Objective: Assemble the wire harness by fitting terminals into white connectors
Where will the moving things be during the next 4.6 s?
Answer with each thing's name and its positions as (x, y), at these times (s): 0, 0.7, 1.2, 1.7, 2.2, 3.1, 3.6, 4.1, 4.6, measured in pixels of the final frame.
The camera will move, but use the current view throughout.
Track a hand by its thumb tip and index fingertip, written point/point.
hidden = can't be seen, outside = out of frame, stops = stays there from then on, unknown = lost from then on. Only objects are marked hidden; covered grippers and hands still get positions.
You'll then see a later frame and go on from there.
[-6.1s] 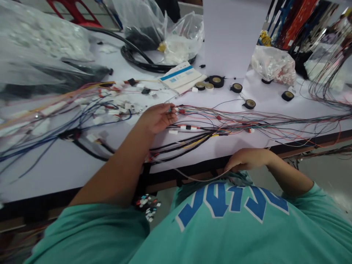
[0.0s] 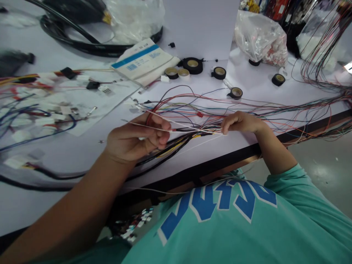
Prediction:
white and teal connector with red and black leads: (150, 130) (137, 127) (151, 137) (166, 141) (142, 132) (158, 124) (160, 124) (162, 121) (164, 118)
thin white wire: (220, 133) (226, 124) (207, 143) (151, 138) (172, 125) (182, 122) (184, 122) (183, 117) (187, 117)
left hand: (156, 133)/(159, 123) (149, 131)/(152, 122) (166, 131)/(170, 123) (179, 150)/(176, 145) (145, 144)/(155, 126) (159, 129)/(161, 117) (162, 129)/(162, 116) (165, 127)/(166, 115) (169, 122)/(170, 111)
right hand: (224, 130)/(224, 136) (223, 121)/(229, 126) (212, 142)/(212, 146) (144, 144)/(135, 147) (169, 126)/(170, 135) (177, 123)/(177, 129) (177, 122)/(178, 128) (173, 120)/(176, 128) (173, 116)/(176, 123)

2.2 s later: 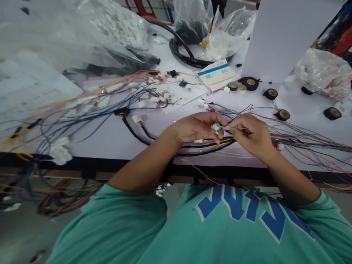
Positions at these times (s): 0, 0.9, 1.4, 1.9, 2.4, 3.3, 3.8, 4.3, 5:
black-taped wire harness: (233, 139) (233, 139) (233, 139) (233, 139) (233, 139) (237, 138) (241, 137) (238, 136) (237, 135)
white and teal connector with red and black leads: (217, 127) (224, 124) (225, 124) (228, 123) (229, 121) (202, 120) (201, 119) (204, 116) (212, 135)
thin white wire: (235, 128) (238, 128) (239, 128) (242, 125) (242, 125) (230, 128) (232, 124) (228, 121) (234, 121)
left hand: (216, 136)/(224, 125) (224, 128)/(226, 119) (226, 129)/(228, 119) (231, 128)/(231, 119) (233, 125)/(233, 117) (203, 120)/(207, 117) (210, 124)/(207, 126) (210, 123)/(209, 123) (218, 141)/(216, 139)
right hand: (233, 128)/(231, 135) (235, 128)/(232, 132) (236, 127)/(232, 131) (235, 124)/(233, 131) (233, 122)/(231, 127) (244, 139)/(244, 138) (244, 130)/(238, 127) (242, 135)/(241, 139) (255, 133)/(252, 136)

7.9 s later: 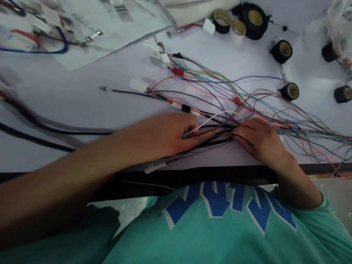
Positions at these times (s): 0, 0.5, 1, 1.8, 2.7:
white and teal connector with red and black leads: (185, 135) (187, 137) (192, 134) (207, 140) (212, 129)
thin white wire: (222, 112) (223, 109) (224, 107) (229, 108) (228, 100)
left hand: (199, 139)/(191, 140) (195, 142)/(193, 141) (205, 138)/(203, 140) (210, 142)/(209, 142) (223, 136)/(225, 138)
right hand: (233, 136)/(232, 136) (232, 137)/(231, 140) (230, 131)/(227, 133) (233, 130)/(231, 132) (230, 127)/(229, 129)

